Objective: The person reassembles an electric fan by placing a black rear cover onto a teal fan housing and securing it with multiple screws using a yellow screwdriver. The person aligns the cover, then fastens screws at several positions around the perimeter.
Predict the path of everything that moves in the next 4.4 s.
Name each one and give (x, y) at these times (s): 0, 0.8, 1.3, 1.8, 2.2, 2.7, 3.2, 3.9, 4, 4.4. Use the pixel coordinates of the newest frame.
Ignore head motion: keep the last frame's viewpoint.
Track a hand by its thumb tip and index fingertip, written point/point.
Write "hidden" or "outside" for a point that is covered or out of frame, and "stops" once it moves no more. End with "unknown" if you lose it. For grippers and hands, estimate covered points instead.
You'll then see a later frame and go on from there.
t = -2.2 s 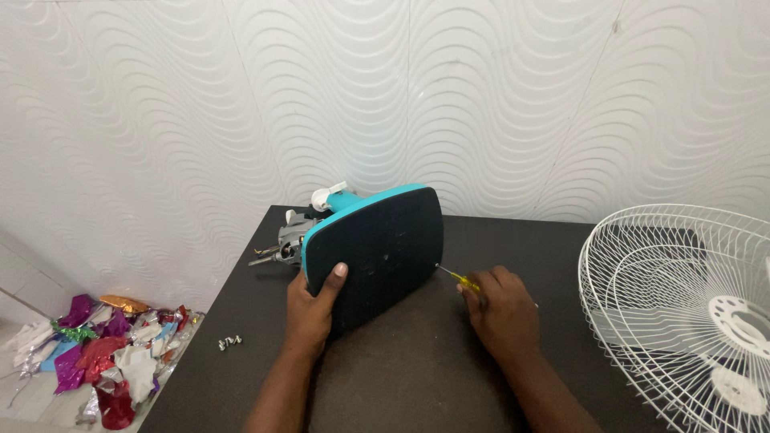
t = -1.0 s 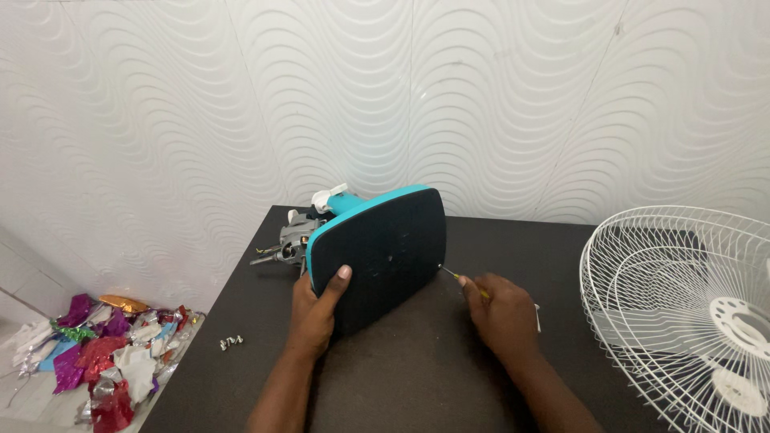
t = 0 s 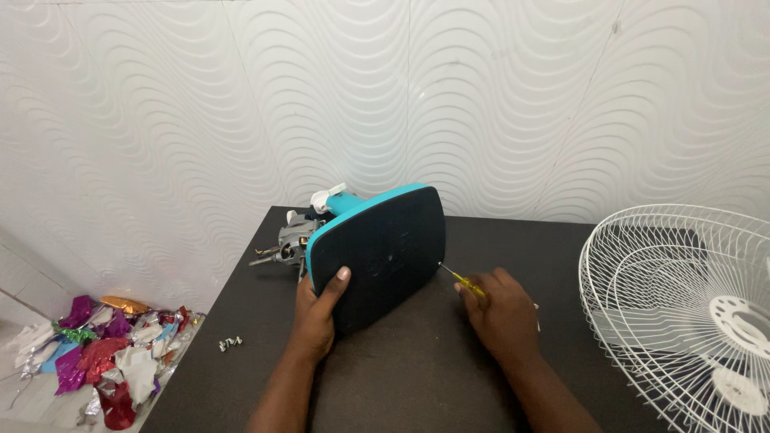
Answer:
yellow screwdriver: (469, 285) (468, 283) (469, 287) (469, 287) (470, 286) (472, 285) (473, 273) (468, 279) (466, 283) (422, 308)
left hand: (345, 271)/(345, 259) (346, 274)/(347, 261) (345, 269)/(350, 267) (346, 269)/(345, 260) (345, 268)/(342, 258) (339, 263)/(336, 263) (338, 261)/(332, 261) (328, 279)/(288, 249) (313, 295)/(290, 267) (263, 310)/(256, 292)
right hand: (458, 289)/(473, 283) (461, 282)/(479, 303) (460, 283)/(477, 303) (459, 282)/(477, 303) (459, 281)/(475, 300) (461, 282)/(473, 297) (470, 275)/(476, 286) (461, 282)/(473, 290) (457, 287)/(473, 293) (416, 318)/(433, 316)

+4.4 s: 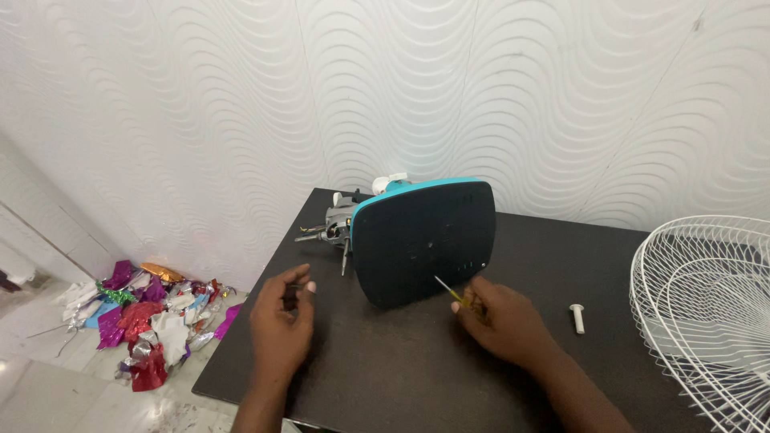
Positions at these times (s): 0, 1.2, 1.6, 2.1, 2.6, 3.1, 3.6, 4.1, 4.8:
yellow screwdriver: (462, 301) (410, 321) (416, 307) (407, 318) (406, 317) (405, 312) (405, 308) stops
small silver screw: hidden hidden (283, 310) (384, 310) (384, 316) (387, 311) (391, 304) stops
left hand: (309, 285)/(304, 268) (275, 311)/(272, 302) (279, 299)/(280, 290) (379, 310)/(383, 303) (382, 312)/(387, 306) (366, 294)/(354, 278) (383, 292)/(381, 280) (384, 291)/(382, 281) (388, 293)/(389, 292)
right hand: (455, 310)/(472, 309) (406, 329)/(420, 325) (415, 313)/(419, 318) (389, 326)/(387, 309) (388, 323)/(387, 315) (392, 322)/(397, 319) (395, 317)/(397, 313) (392, 311)/(394, 308) (396, 306)/(399, 301)

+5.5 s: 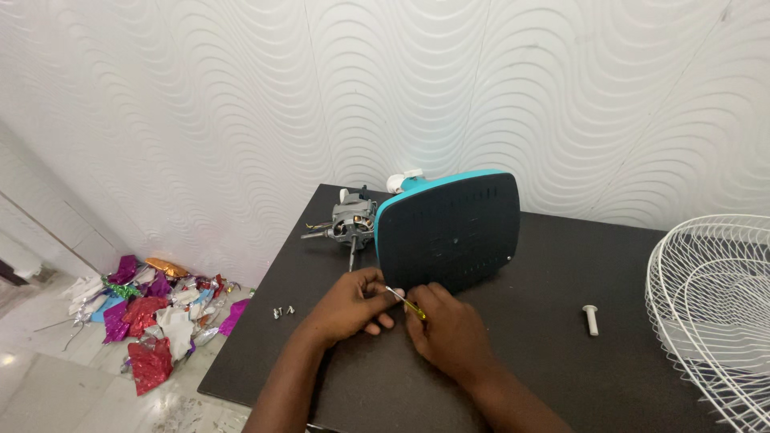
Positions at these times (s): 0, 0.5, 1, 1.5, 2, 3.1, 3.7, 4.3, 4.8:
yellow screwdriver: (413, 307) (412, 308) (410, 308) (410, 308) (409, 307) (431, 315) (438, 330) stops
right hand: (410, 313)/(415, 310) (408, 312)/(418, 310) (405, 314)/(418, 309) (407, 310)/(417, 311) (407, 310)/(417, 312) (427, 321)/(429, 319) (430, 334)/(434, 328) (429, 340)/(430, 320) (426, 334)/(432, 324)

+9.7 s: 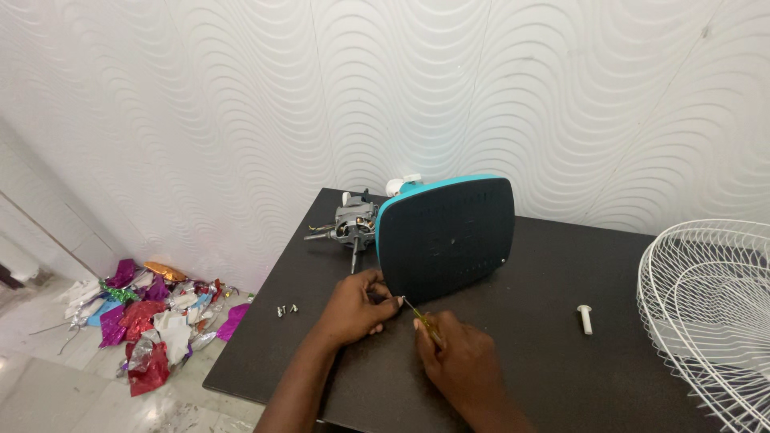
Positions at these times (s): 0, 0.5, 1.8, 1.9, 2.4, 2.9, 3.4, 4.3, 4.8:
teal fan base with black cover: (444, 237) (443, 236) (443, 236) (443, 235) (456, 245) (454, 244) (444, 234) (459, 242) (453, 235)
yellow screwdriver: (427, 324) (439, 321) (470, 285) (468, 284) (478, 284) (492, 279) (520, 274) (507, 275) (527, 286)
left hand: (399, 303)/(395, 283) (401, 302)/(394, 285) (401, 301)/(389, 276) (400, 297)/(382, 258) (404, 299)/(397, 269) (402, 289)/(391, 250) (377, 262)/(366, 224) (407, 294)/(393, 253) (404, 288)/(393, 257)
right hand: (418, 327)/(432, 332) (426, 319)/(436, 316) (451, 304)/(454, 279) (449, 304)/(452, 278) (451, 301)/(459, 277) (458, 300)/(473, 272) (471, 294)/(507, 259) (461, 300)/(496, 263) (464, 289)/(526, 267)

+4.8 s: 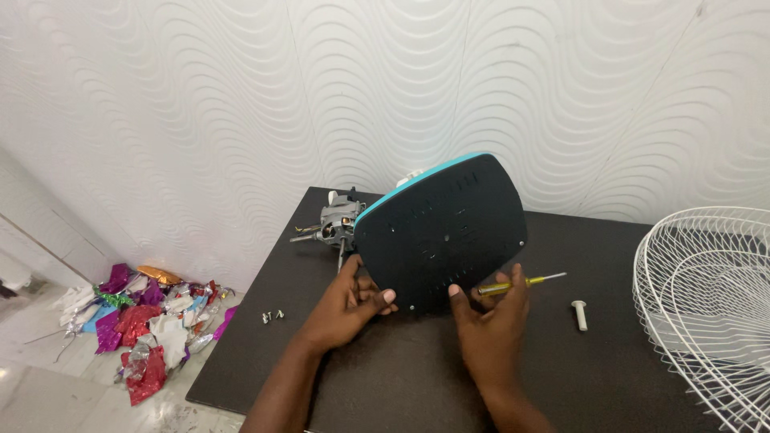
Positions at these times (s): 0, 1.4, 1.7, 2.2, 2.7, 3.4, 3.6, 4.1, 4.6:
teal fan base with black cover: (442, 233) (422, 252) (421, 250) (427, 229) (437, 225) (422, 225) (423, 226) (427, 236) (423, 241)
yellow screwdriver: (519, 284) (534, 268) (540, 267) (541, 271) (538, 272) (535, 273) (505, 275) (531, 269) (531, 267)
left hand: (392, 291)/(381, 258) (372, 269)/(372, 246) (357, 262)/(370, 253) (385, 283)/(385, 283) (387, 276)/(381, 262) (386, 270)/(369, 255) (388, 274)/(382, 271) (380, 264)/(383, 293) (390, 281)/(371, 298)
right hand: (454, 289)/(518, 264) (479, 284)/(526, 248) (482, 280)/(531, 247) (484, 280)/(539, 253) (482, 282)/(535, 255) (482, 281)/(532, 253) (462, 289)/(500, 261) (482, 281)/(528, 252) (480, 281)/(528, 247)

